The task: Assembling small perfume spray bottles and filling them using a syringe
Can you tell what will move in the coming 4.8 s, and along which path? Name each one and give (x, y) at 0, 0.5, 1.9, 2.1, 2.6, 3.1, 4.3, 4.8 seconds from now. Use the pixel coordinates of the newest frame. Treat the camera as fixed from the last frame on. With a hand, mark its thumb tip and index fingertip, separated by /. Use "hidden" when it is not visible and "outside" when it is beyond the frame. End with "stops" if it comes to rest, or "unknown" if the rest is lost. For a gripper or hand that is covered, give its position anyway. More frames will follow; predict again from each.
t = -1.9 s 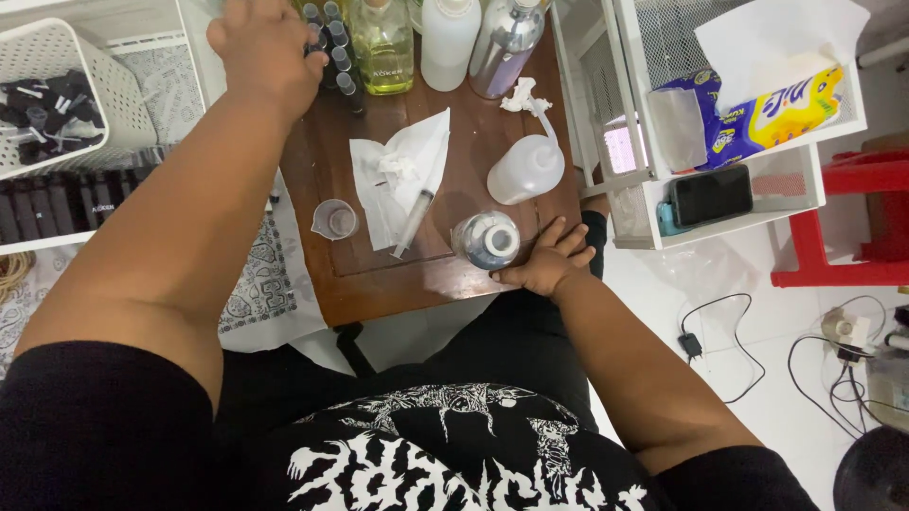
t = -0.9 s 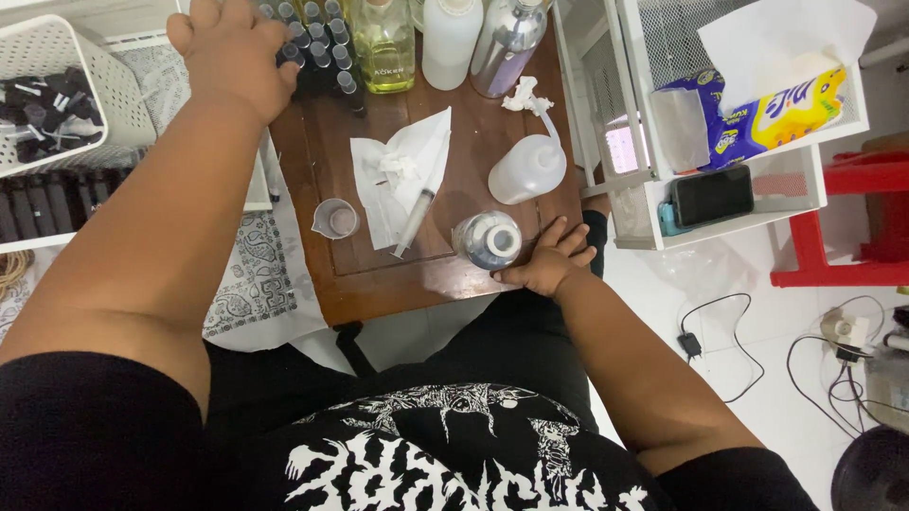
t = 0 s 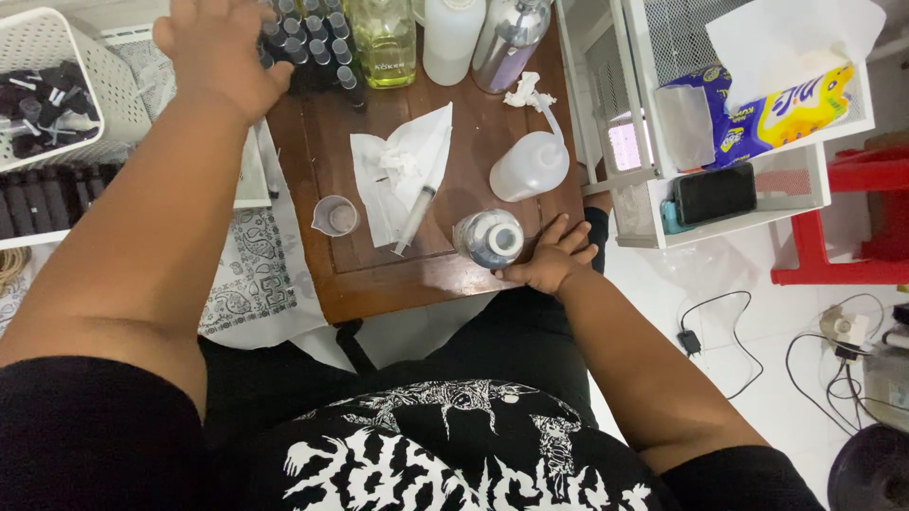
small black spray bottle: (351, 87) (351, 87) (352, 95) (327, 106) (255, 62) (257, 62) hidden (269, 79)
left hand: (287, 68)/(273, 27) (273, 62)/(258, 66) (351, 88)/(333, 91) (317, 83)/(294, 95) (262, 60)/(232, 73) (261, 62)/(237, 69) (276, 76)/(248, 52) (364, 114)/(365, 104)

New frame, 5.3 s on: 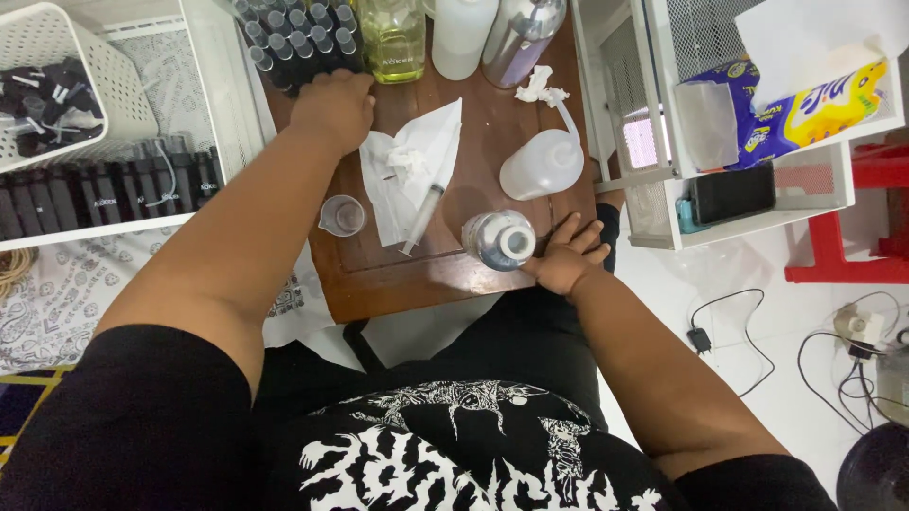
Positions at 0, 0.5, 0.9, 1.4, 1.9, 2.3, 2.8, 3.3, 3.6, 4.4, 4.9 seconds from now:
silver aluminium bottle with white label: (497, 238) (497, 238) (497, 238) (497, 238) (497, 238) (497, 238) (489, 257) (491, 256) (488, 264) (471, 274) (436, 271)
left hand: (368, 101)/(367, 86) (356, 107)/(349, 109) (334, 112)/(320, 108) (286, 206)/(291, 205) (172, 301)/(185, 301) (134, 317)/(172, 308) (126, 337)/(165, 325) (123, 350)/(158, 342) (146, 327)/(183, 316) (141, 309)/(188, 292) (149, 299)/(195, 281)
right hand: (510, 261)/(579, 216) (511, 263)/(579, 217) (511, 262)/(579, 217) (508, 280)/(577, 226) (506, 302)/(565, 258) (543, 251)/(565, 231) (499, 236)/(537, 208) (511, 223)/(537, 203) (517, 240)/(532, 201) (505, 240)/(530, 214) (478, 246)/(477, 211)

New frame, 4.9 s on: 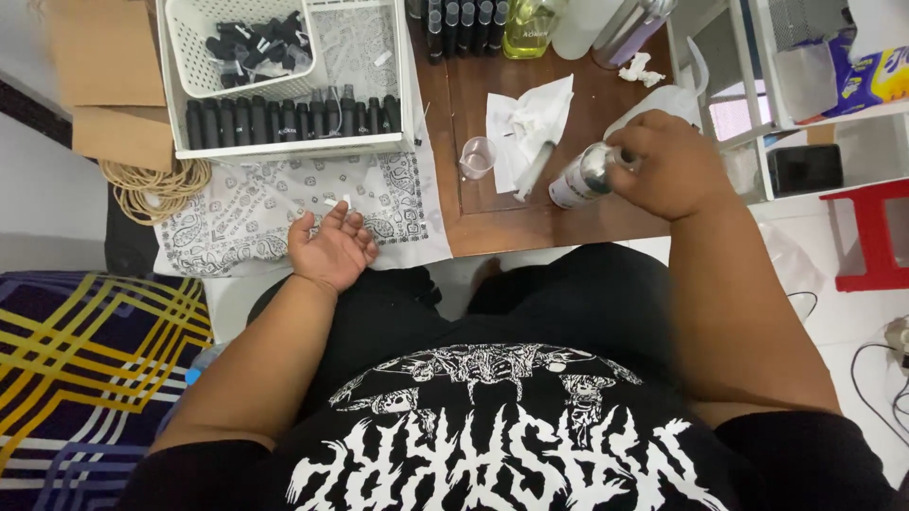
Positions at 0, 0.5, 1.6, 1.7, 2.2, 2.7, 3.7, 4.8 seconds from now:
white bottle stopper: hidden hidden (655, 165) (654, 186) (611, 197) stops
clear plastic syringe: (535, 169) (535, 169) (535, 169) (535, 169) (535, 169) (562, 146) (655, 69) (655, 140)
right hand: (614, 166)/(612, 138) (622, 176)/(609, 145) (662, 157)/(658, 152) (628, 181)/(632, 180) (641, 173)/(639, 179) (531, 185)/(533, 182) (697, 70)/(696, 63) (698, 117)/(702, 115)

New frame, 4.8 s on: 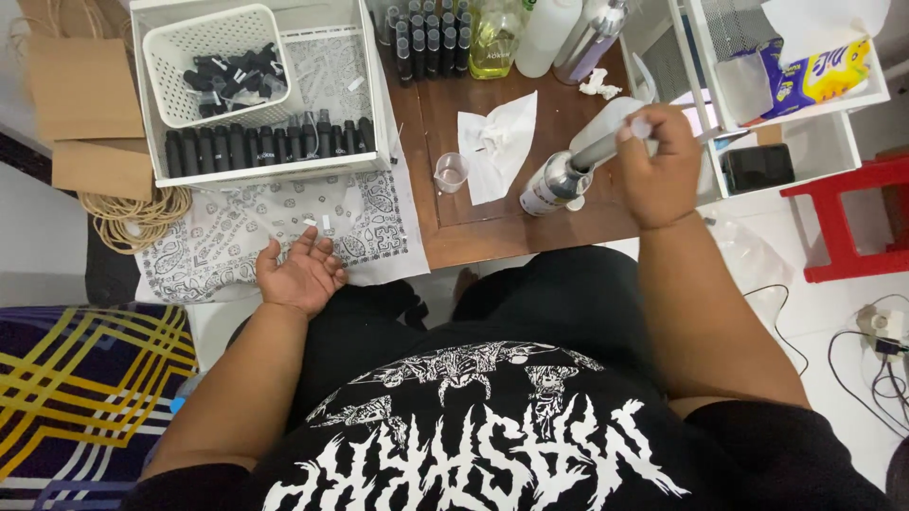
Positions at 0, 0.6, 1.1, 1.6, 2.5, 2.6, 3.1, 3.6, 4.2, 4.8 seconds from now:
silver aluminium bottle with white label: (554, 185) (547, 183) (527, 197) hidden hidden hidden hidden hidden (524, 216) (529, 212)
clear plastic syringe: (604, 148) (574, 159) (511, 192) (489, 225) (494, 252) (489, 253) (485, 253) (492, 252) (545, 188) (621, 159)
left hand: (272, 242)/(311, 232) (272, 241)/(313, 230) (309, 237)/(329, 225) (479, 244)/(479, 218) (515, 251)/(493, 250) (513, 251)/(489, 254) (504, 260)/(489, 251) (507, 254)/(495, 244) (380, 250)/(403, 241) (314, 263)/(354, 254)
right hand: (636, 125)/(639, 124) (568, 158)/(565, 151) (507, 196)/(508, 190) (482, 232)/(488, 220) (483, 247)/(493, 245) (482, 249)/(491, 247) (477, 255)/(489, 247) (481, 260)/(488, 242) (538, 188)/(533, 187) (717, 120)/(631, 130)

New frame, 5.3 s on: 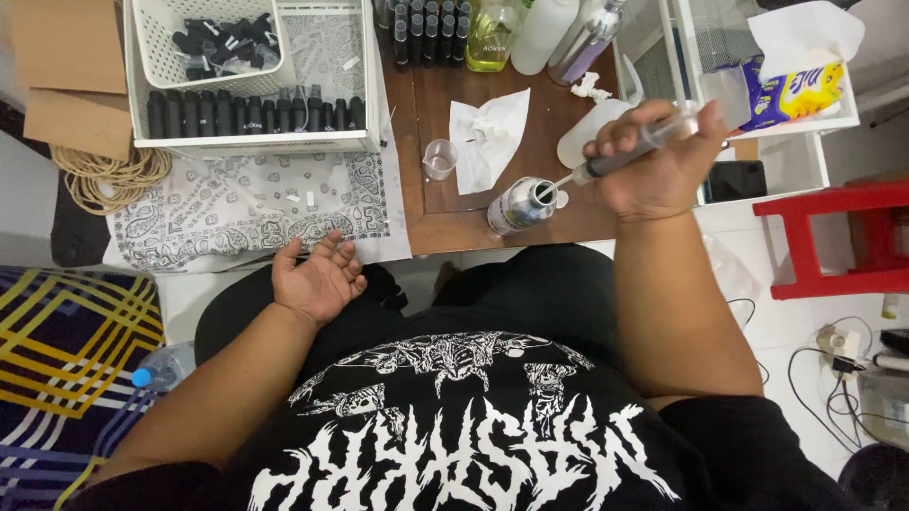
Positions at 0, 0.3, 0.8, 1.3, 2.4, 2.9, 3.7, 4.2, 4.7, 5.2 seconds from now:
clear plastic syringe: (629, 150) (677, 113) (522, 105) (519, 117) (508, 126) (518, 114) (585, 173) (535, 191) (478, 213) (480, 229)
left hand: (295, 242)/(336, 236) (299, 244)/(338, 238) (297, 244)/(335, 237) (291, 243)/(334, 236) (288, 243)/(332, 234) (288, 242)/(330, 235) (286, 243)/(329, 236) (292, 239)/(337, 237) (362, 222)/(375, 215) (477, 242)/(472, 217)
right hand: (724, 107)/(641, 122) (789, 80)/(701, 78) (584, 72)/(548, 86) (568, 83)/(547, 96) (536, 96)/(543, 91) (558, 98)/(560, 84) (591, 171)/(615, 151) (513, 192)/(515, 181) (460, 215)/(465, 204) (453, 245)/(462, 224)

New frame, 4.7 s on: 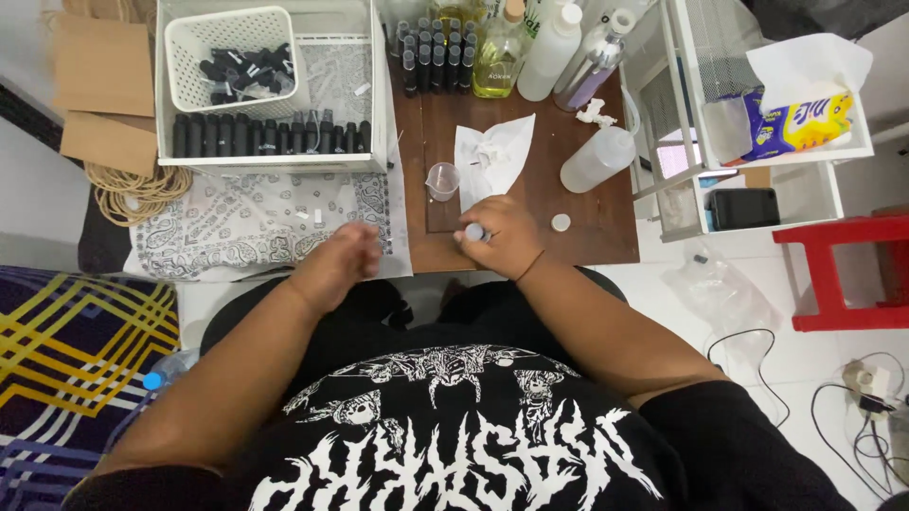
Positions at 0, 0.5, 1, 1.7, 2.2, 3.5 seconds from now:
clear plastic syringe: (474, 231) (477, 247) (474, 257) (468, 262) (474, 252) (592, 180)
left hand: (363, 236)/(377, 230) (473, 260)/(469, 235) (474, 269)/(459, 256) (476, 274)/(462, 262) (475, 264)/(471, 248) (321, 245)/(356, 247)
right hand: (456, 232)/(462, 222) (450, 262)/(460, 241) (449, 268)/(456, 258) (454, 269)/(466, 259) (461, 255)/(482, 250) (682, 147)/(605, 165)

